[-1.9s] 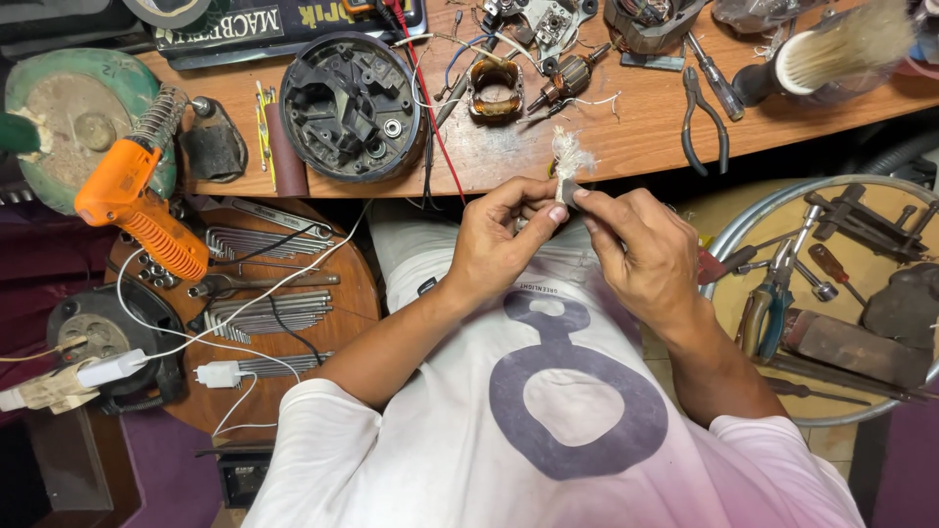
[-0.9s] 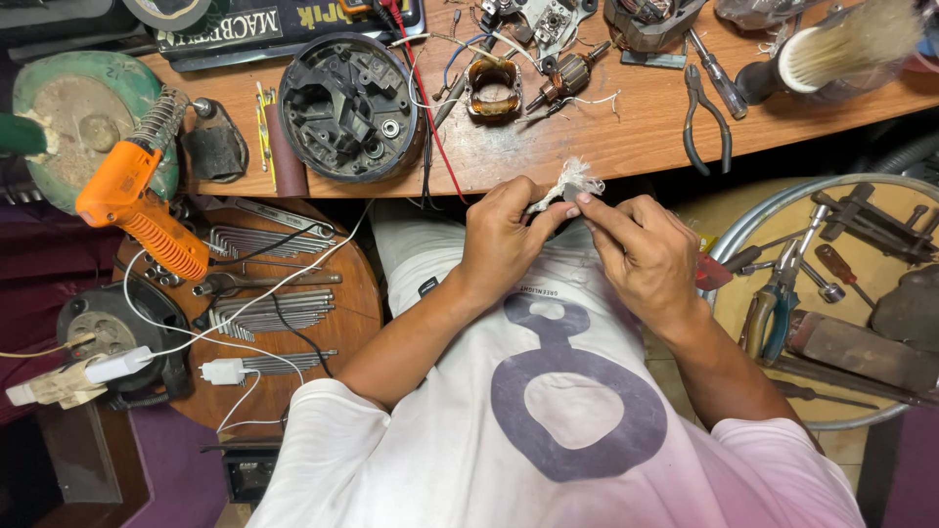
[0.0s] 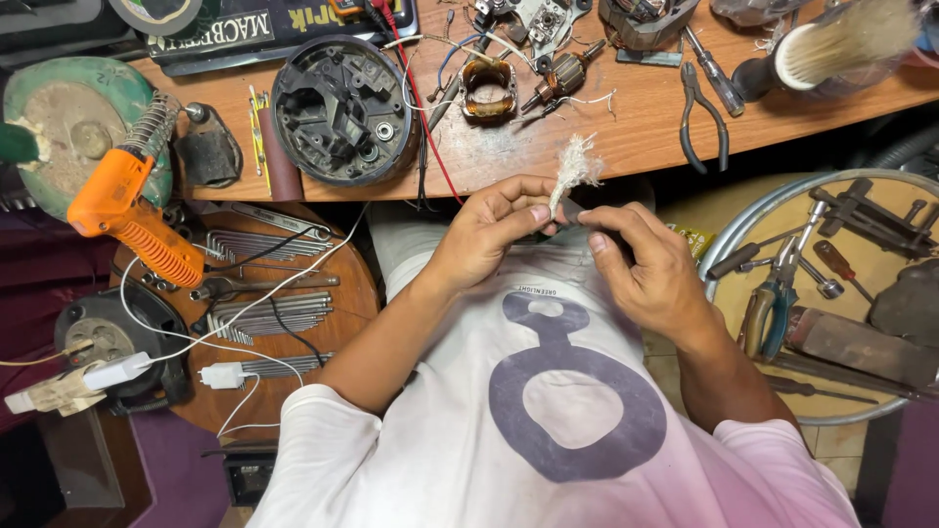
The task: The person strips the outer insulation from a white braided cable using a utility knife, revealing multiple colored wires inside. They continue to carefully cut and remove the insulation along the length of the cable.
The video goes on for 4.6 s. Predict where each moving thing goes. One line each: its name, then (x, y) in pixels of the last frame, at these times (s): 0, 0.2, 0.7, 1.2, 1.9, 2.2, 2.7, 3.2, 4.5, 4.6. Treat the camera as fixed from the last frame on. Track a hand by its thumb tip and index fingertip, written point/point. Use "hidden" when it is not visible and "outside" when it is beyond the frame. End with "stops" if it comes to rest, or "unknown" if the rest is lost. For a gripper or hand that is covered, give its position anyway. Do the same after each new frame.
red utility knife: (615, 239) (614, 242) (612, 238) (639, 228) (614, 246) (613, 244) (616, 233) (615, 244) (606, 238) (605, 235)
left hand: (548, 211)/(562, 187) (553, 219)/(559, 183) (560, 222)/(559, 190) (558, 206)/(548, 197) (559, 229)/(559, 188) (560, 224)/(557, 185) (569, 230)/(564, 188) (565, 230)/(557, 184) (563, 219)/(552, 188) (566, 217)/(554, 189)
right hand: (596, 235)/(583, 216) (592, 236)/(577, 218) (588, 226)/(574, 211) (613, 213)/(603, 196) (591, 232)/(580, 193) (587, 234)/(575, 194) (589, 221)/(577, 197) (589, 236)/(577, 197) (586, 229)/(571, 211) (585, 228)/(570, 209)

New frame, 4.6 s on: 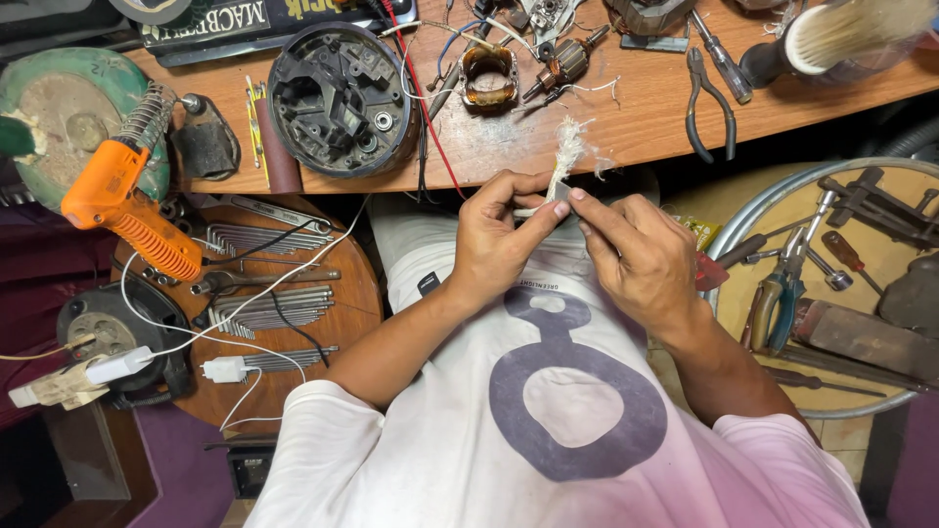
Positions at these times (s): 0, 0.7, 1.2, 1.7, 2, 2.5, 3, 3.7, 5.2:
white braided cable with frayed end: (558, 177) (541, 194) (552, 186) (550, 189) (553, 196) (564, 206) (566, 183) (566, 183) (571, 196)
red utility knife: (609, 227) (627, 225) (607, 242) (607, 237) (627, 219) (613, 212) (639, 223) (619, 235) (615, 209)
left hand: (569, 209)/(556, 182) (562, 202)/(541, 190) (547, 211)/(548, 183) (559, 214)/(546, 189) (556, 215)/(550, 190) (566, 215)/(569, 192) (552, 204)/(560, 168) (563, 214)/(558, 179) (561, 234)/(563, 203)
right hand: (588, 221)/(573, 201) (606, 211)/(594, 182) (579, 228)/(560, 204) (581, 222)/(564, 198) (608, 206)/(596, 175) (568, 197)/(564, 197) (613, 232)/(585, 219) (592, 225)/(581, 203) (586, 194)/(583, 194)

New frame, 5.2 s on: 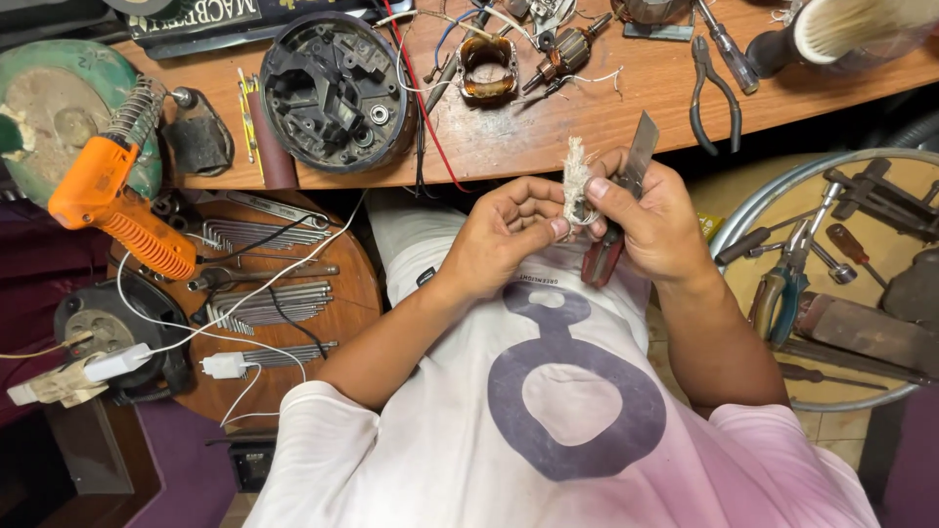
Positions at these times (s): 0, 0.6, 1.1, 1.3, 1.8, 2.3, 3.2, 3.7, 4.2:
white braided cable with frayed end: (575, 188) (568, 191) (573, 209) (576, 203) (572, 207) (572, 190) (574, 195) (578, 185) (570, 182)
red utility knife: (621, 201) (628, 228) (642, 197) (650, 194) (635, 194) (644, 202) (657, 193) (647, 193) (623, 231)
left hand: (565, 227)/(566, 195) (559, 220)/(567, 195) (567, 226)/(577, 196) (567, 219)/(568, 199) (572, 222)/(576, 203) (563, 216)/(561, 194) (554, 202)/(556, 199) (570, 215)/(578, 203) (572, 214)/(570, 189)
right hand: (591, 186)/(587, 185) (607, 225)/(604, 199) (594, 187)/(596, 190) (622, 172)/(621, 178) (589, 179)/(589, 180) (588, 190)/(598, 164) (591, 192)/(607, 177) (607, 181)/(618, 130) (597, 225)/(594, 210)

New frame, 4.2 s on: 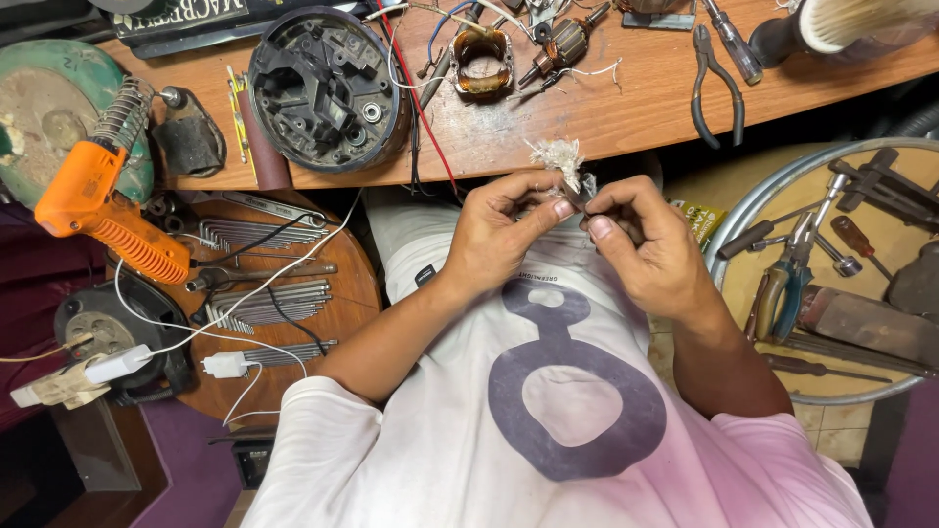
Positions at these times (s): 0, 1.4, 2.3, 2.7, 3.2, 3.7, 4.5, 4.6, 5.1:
white braided cable with frayed end: (569, 176) (563, 177) (573, 181) (570, 176) (571, 189) (566, 179) (547, 186) (537, 180) (558, 192)
red utility knife: (624, 226) (601, 218) (622, 234) (608, 228) (610, 244) (623, 229) (648, 220) (650, 224) (633, 231)
left hand: (572, 209)/(569, 183) (578, 218)/(578, 212) (569, 209)/(573, 194) (572, 212)/(570, 212) (564, 212)/(569, 201) (561, 203)/(564, 188) (561, 196)/(542, 195) (560, 194)/(541, 188) (563, 211)/(557, 201)
right hand: (597, 220)/(595, 205) (596, 214)/(590, 185) (595, 225)/(587, 181) (590, 220)/(586, 186) (615, 198)/(602, 192) (600, 225)/(589, 189) (624, 205)/(612, 177) (625, 206)/(611, 178) (608, 214)/(589, 185)

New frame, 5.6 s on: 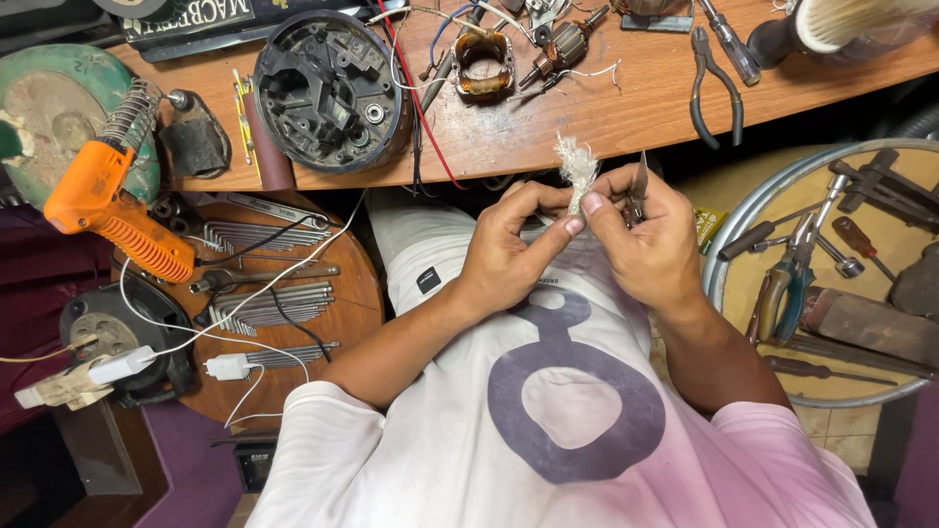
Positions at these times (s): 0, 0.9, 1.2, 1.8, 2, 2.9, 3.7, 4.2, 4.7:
white braided cable with frayed end: (578, 189) (569, 184) (566, 184) (560, 187) (565, 183) (554, 190) (563, 186) (572, 194) (573, 190)
red utility knife: (635, 208) (627, 232) (623, 234) (633, 219) (619, 233) (634, 217) (614, 232) (646, 220) (632, 210)
left hand: (579, 221)/(578, 200) (567, 211)/(564, 188) (575, 215)/(568, 191) (566, 207)/(560, 189) (562, 207)/(564, 184) (565, 200)/(547, 196) (559, 206)/(557, 197) (568, 212)/(567, 194) (564, 196)/(570, 196)
right hand: (589, 194)/(590, 197) (599, 224)/(583, 205) (593, 218)/(580, 201) (609, 207)/(597, 185) (590, 222)/(578, 202) (607, 197)/(596, 178) (590, 221)/(575, 202) (598, 214)/(609, 177) (612, 185)/(607, 183)

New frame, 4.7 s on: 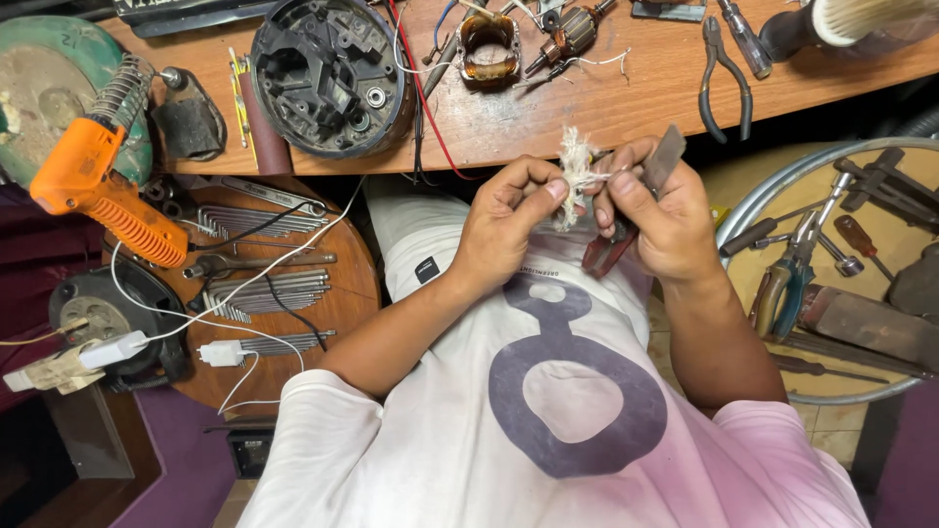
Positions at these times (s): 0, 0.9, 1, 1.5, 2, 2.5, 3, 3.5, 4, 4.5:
white braided cable with frayed end: (574, 182) (580, 184) (579, 183) (593, 181) (581, 187) (564, 178) (564, 165) (551, 183) (557, 197) (558, 175)
red utility knife: (634, 202) (624, 203) (623, 206) (631, 201) (620, 208) (612, 233) (608, 227) (597, 238) (604, 251) (609, 232)
left hand: (565, 188)/(571, 188) (560, 182)/(554, 186) (551, 185)/(545, 189) (540, 184)/(528, 164) (589, 213)/(587, 198) (564, 194)/(557, 165) (558, 198)/(557, 170) (562, 221)/(557, 205) (557, 219)/(552, 196) (556, 211)/(554, 186)
right hand: (613, 177)/(608, 175) (605, 173)/(597, 176) (603, 175)/(597, 178) (612, 180)/(607, 183) (604, 173)/(599, 171) (637, 196)/(604, 182) (583, 220)/(581, 157) (586, 227)/(575, 190) (606, 209)/(587, 200) (588, 234)/(579, 183)

